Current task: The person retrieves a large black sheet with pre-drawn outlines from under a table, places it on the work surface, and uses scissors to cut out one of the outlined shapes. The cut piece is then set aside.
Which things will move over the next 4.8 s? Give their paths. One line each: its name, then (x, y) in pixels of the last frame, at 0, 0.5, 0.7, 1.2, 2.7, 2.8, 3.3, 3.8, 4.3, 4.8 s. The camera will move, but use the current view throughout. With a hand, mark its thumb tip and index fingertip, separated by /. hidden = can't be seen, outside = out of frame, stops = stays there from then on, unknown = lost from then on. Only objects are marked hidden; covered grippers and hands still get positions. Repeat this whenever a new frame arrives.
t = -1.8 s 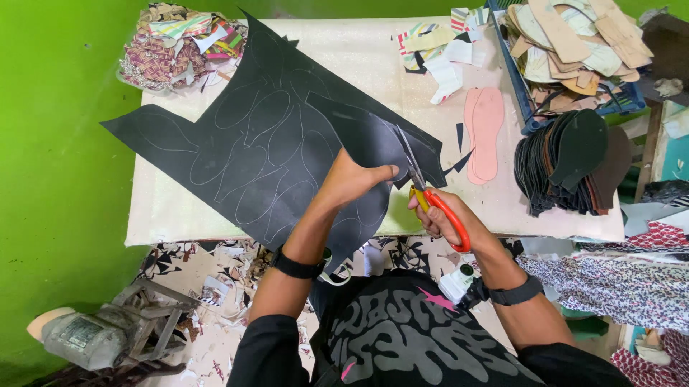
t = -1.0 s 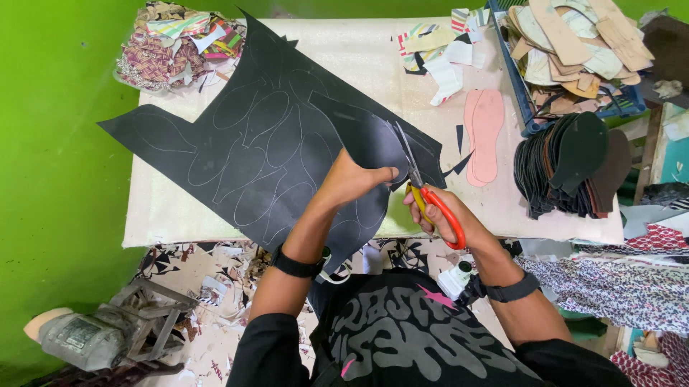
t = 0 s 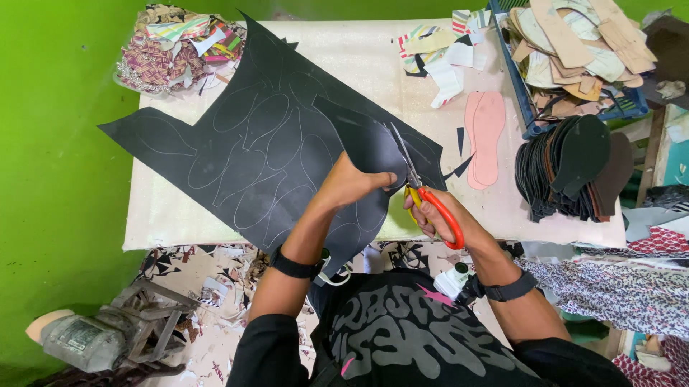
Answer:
left hand: (393, 177)/(387, 167) (392, 180)/(387, 171) (393, 182)/(387, 173) (391, 184)/(386, 177) (385, 191)/(381, 179) (386, 190)/(382, 180) (381, 153)/(378, 151) (384, 156)/(379, 153) (387, 158)/(383, 154) (389, 161)/(382, 158)
right hand: (423, 201)/(407, 208) (423, 204)/(407, 207) (423, 205)/(405, 205) (422, 205)/(404, 205) (414, 200)/(399, 207) (414, 200)/(398, 206) (409, 198)/(394, 199) (410, 199)/(394, 199) (416, 200)/(396, 204) (421, 202)/(401, 205)

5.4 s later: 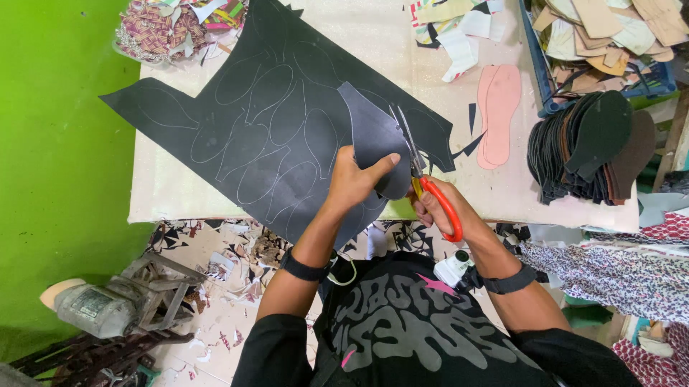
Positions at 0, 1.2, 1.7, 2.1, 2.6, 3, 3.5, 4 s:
right hand: (425, 195)/(410, 196) (435, 201)/(410, 196) (437, 205)/(409, 199) stops

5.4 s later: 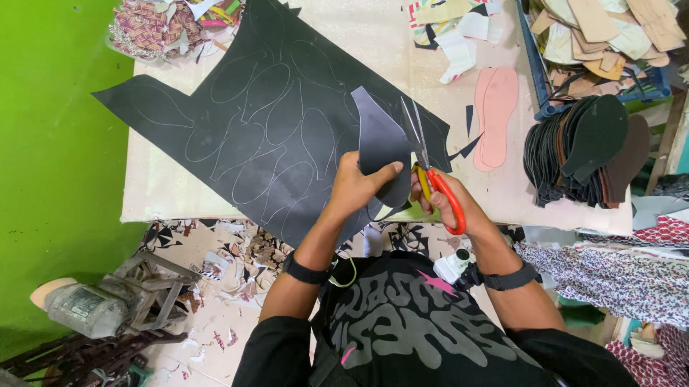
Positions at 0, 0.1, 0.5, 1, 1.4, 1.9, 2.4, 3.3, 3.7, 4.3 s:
scissors with red and yellow handles: (425, 167) (426, 165) (416, 172) (418, 182) (416, 182) (414, 183) (412, 183) (408, 182) (412, 171) (440, 145)
black teardrop-shaped cutout: (382, 145) (381, 144) (375, 143) (376, 152) (378, 155) (379, 156) (378, 156) (375, 158) (376, 161) (388, 165)
left hand: (398, 166)/(395, 163) (396, 166)/(394, 163) (393, 163)/(386, 145) (393, 157)/(389, 158) (393, 159)/(388, 160) (394, 160)/(389, 160) (392, 161)/(387, 162) (390, 163)/(386, 163) (390, 167)/(386, 168) (388, 177)/(387, 166)
right hand: (437, 196)/(413, 183) (435, 196)/(413, 181) (429, 210)/(408, 191) (442, 217)/(405, 196) (441, 213)/(404, 199) (441, 214)/(407, 210) (435, 219)/(404, 207) (427, 217)/(401, 203) (428, 204)/(402, 191) (429, 168)/(427, 163)

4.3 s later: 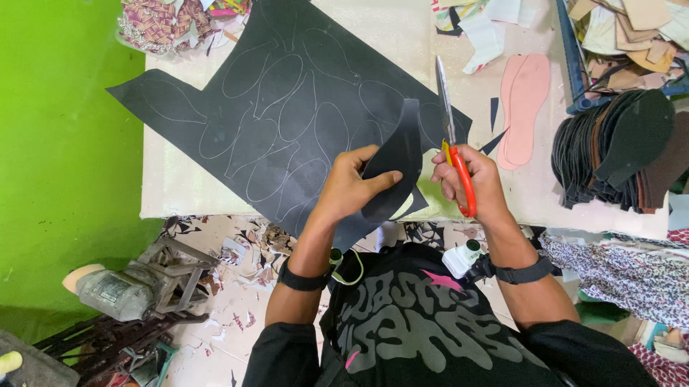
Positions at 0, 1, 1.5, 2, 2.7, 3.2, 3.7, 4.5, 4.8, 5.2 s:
scissors with red and yellow handles: (451, 143) (454, 150) (422, 190) (426, 200) (423, 196) (420, 194) (421, 190) (418, 186) (415, 186) (411, 186)
black teardrop-shaped cutout: (396, 163) (374, 161) (369, 151) (384, 158) (381, 160) (379, 158) stops
left hand: (396, 175)/(395, 164) (367, 159)/(368, 152) (383, 159)/(378, 146) (396, 164)/(395, 163) (401, 164)/(396, 166) (400, 160)/(395, 165) stops
right hand: (439, 167)/(437, 162) (416, 165)/(434, 160) (423, 211)/(407, 198) (437, 223)/(401, 210) (434, 223)/(409, 216) (421, 212)/(407, 214) (433, 220)/(409, 214) (437, 218)/(405, 202) (425, 216)/(420, 212) (422, 211)/(406, 196)

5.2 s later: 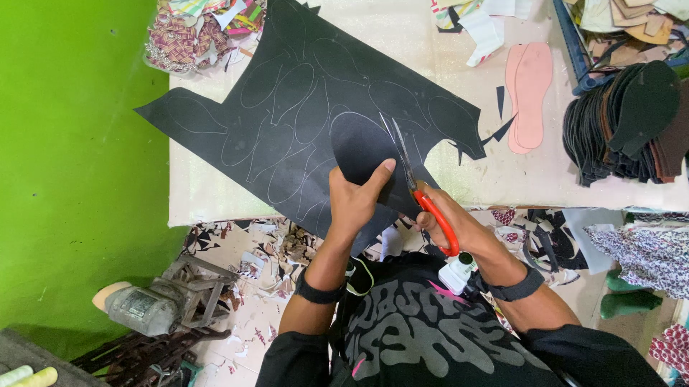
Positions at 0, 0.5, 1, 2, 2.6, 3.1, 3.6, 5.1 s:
black teardrop-shaped cutout: (369, 157) (363, 160) (355, 159) (358, 164) (356, 165) (358, 166) (356, 167) (382, 177)
left hand: (390, 164)/(386, 167) (384, 164)/(379, 167) (376, 162)/(372, 159) (379, 166)/(377, 161) (377, 167)/(375, 164) (380, 169)/(378, 169) (379, 169)/(376, 166) (388, 179)/(390, 176)
right hand: (423, 213)/(407, 198) (406, 216)/(409, 204) (428, 215)/(405, 194) (424, 219)/(402, 205) (408, 214)/(404, 207) (413, 224)/(399, 208) (409, 220)/(402, 206) (424, 198)/(423, 184)

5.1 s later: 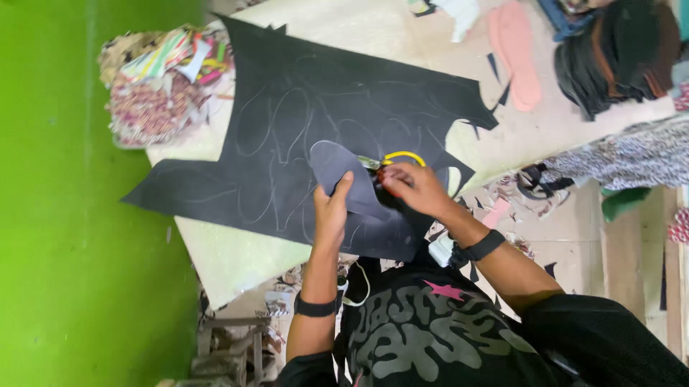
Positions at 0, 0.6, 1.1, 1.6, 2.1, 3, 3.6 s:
scissors with red and yellow handles: (382, 167) (350, 211) (350, 211) (350, 211) (350, 211) (319, 115) (386, 78)
black teardrop-shaped cutout: (343, 175) (403, 180) (541, 104) (575, 79) (590, 55) stops
large black sheet with drawn outlines: (305, 140) (305, 140) (305, 140) (305, 140) (305, 140) (222, 80) (247, 87)
left hand: (350, 175)/(352, 171) (375, 174)/(384, 170) (473, 162)/(474, 139) (528, 128)/(516, 103) (466, 135)/(466, 123) (252, 176)/(237, 170) (240, 186)/(229, 189)
right hand: (389, 184)/(385, 171) (426, 199)/(422, 183) (541, 132)/(550, 124) (567, 118)/(573, 108) (522, 118)/(521, 111) (348, 140)/(350, 113) (384, 106)/(404, 100)

